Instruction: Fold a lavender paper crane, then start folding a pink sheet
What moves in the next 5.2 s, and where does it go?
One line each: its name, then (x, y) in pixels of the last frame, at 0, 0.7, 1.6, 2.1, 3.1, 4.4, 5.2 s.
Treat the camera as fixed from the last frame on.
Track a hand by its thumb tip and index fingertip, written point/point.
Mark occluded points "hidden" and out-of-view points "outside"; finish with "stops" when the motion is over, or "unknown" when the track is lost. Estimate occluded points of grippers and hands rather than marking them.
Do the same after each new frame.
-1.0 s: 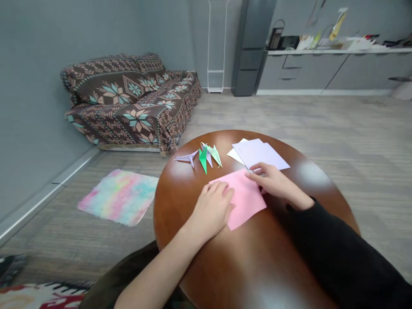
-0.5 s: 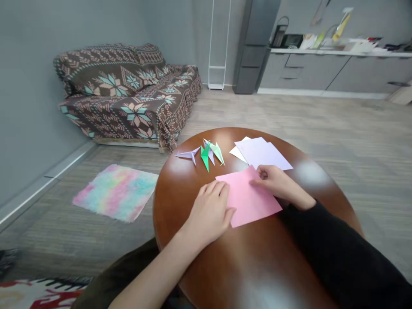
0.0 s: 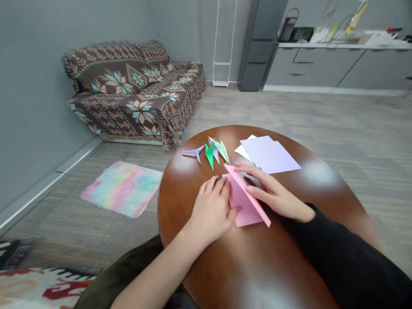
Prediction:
left hand: (238, 206)/(233, 184) (231, 201)/(228, 179) (228, 200)/(229, 188) (229, 201)/(229, 186) (231, 203)/(231, 186) stops
right hand: (246, 189)/(233, 169) (235, 193)/(227, 172) (233, 192)/(222, 174) (233, 191)/(222, 176) (234, 190)/(223, 175) (232, 195)/(221, 177) (235, 196)/(224, 175)

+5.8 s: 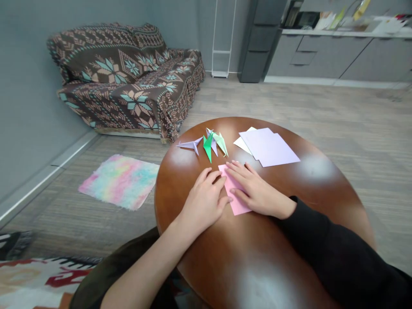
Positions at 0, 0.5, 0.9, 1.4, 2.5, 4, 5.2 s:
pink origami paper sheet: (237, 189) (237, 188) (237, 189) (237, 189) (234, 183) (235, 186) (240, 199)
left hand: (231, 197)/(228, 178) (231, 196)/(228, 180) (231, 197)/(227, 178) (231, 197)/(227, 177) (229, 194)/(226, 172) (233, 202)/(230, 175) (238, 219)/(233, 186)
right hand: (233, 188)/(223, 168) (232, 189)/(224, 168) (232, 188)/(223, 169) (232, 188)/(224, 168) (233, 192)/(226, 167) (234, 196)/(230, 171) (237, 202)/(231, 177)

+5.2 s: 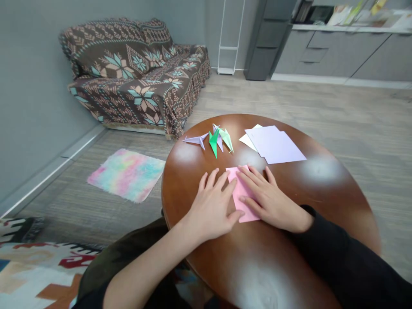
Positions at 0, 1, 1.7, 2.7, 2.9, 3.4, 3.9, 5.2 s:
left hand: (242, 212)/(237, 180) (242, 203)/(236, 182) (232, 197)/(236, 180) (232, 206)/(236, 175) (231, 206)/(235, 176) (239, 204)/(240, 204) (239, 202)/(243, 190) (241, 205)/(235, 176)

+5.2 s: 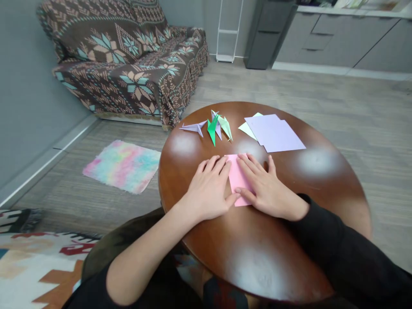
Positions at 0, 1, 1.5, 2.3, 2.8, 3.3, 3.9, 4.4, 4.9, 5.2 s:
right hand: (235, 187)/(236, 156) (235, 188)/(235, 158) (235, 189)/(235, 157) (248, 191)/(238, 165) (247, 190)/(237, 166) (247, 190)/(237, 166) (245, 190)/(236, 168) (250, 184)/(239, 168) (251, 194)/(234, 191) (253, 193)/(234, 190)

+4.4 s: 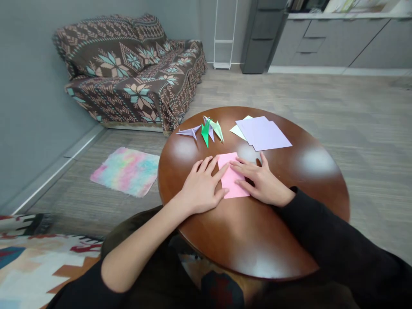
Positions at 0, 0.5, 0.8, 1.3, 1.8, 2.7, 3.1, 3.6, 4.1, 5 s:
right hand: (237, 179)/(228, 166) (238, 188)/(223, 186) (239, 187)/(223, 185) (238, 186)/(224, 183) (232, 181)/(230, 178) (229, 202)/(224, 181) (231, 183)/(230, 172) (228, 189)/(231, 168) (242, 173)/(235, 171) (232, 162)/(226, 162)

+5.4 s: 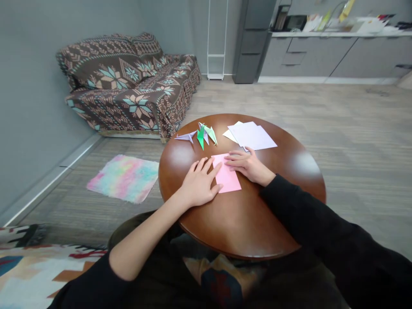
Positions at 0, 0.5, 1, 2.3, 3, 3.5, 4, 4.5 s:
right hand: (230, 166)/(224, 165) (242, 184)/(233, 179) (230, 181)/(221, 171) (235, 180)/(231, 181) (232, 158)/(227, 158) (231, 164)/(229, 167) (242, 197)/(241, 200) (232, 154)/(233, 157)

